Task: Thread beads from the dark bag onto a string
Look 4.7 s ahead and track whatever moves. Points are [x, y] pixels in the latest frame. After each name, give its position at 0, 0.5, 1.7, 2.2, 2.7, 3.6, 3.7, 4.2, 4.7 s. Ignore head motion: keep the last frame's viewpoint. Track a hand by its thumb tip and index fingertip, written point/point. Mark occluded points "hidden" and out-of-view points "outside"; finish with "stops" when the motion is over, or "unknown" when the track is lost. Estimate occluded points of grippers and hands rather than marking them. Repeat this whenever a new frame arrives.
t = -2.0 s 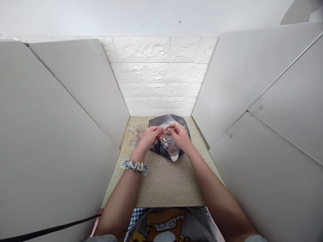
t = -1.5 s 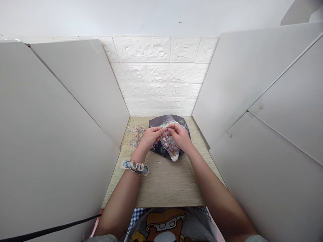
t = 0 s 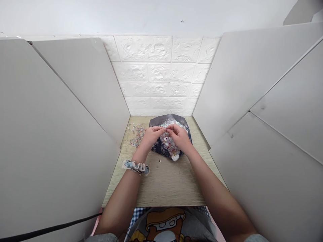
right hand: [168, 131]/[166, 131] [168, 132]/[166, 131] [169, 138]/[171, 144] [175, 143]/[169, 146] [172, 144]/[171, 148] [168, 143]/[167, 145] [169, 141]/[167, 144] [169, 129]/[167, 130] [172, 127]/[168, 128]

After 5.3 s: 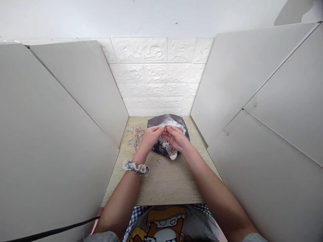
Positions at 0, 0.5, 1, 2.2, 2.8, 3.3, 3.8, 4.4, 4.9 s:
right hand: [167, 127]/[166, 127] [166, 128]/[164, 128] [165, 128]/[163, 128] [164, 129]/[163, 130] [165, 128]/[163, 129] [165, 129]/[163, 129] [164, 129]/[162, 130] [165, 128]/[165, 128] [163, 133]/[160, 133]

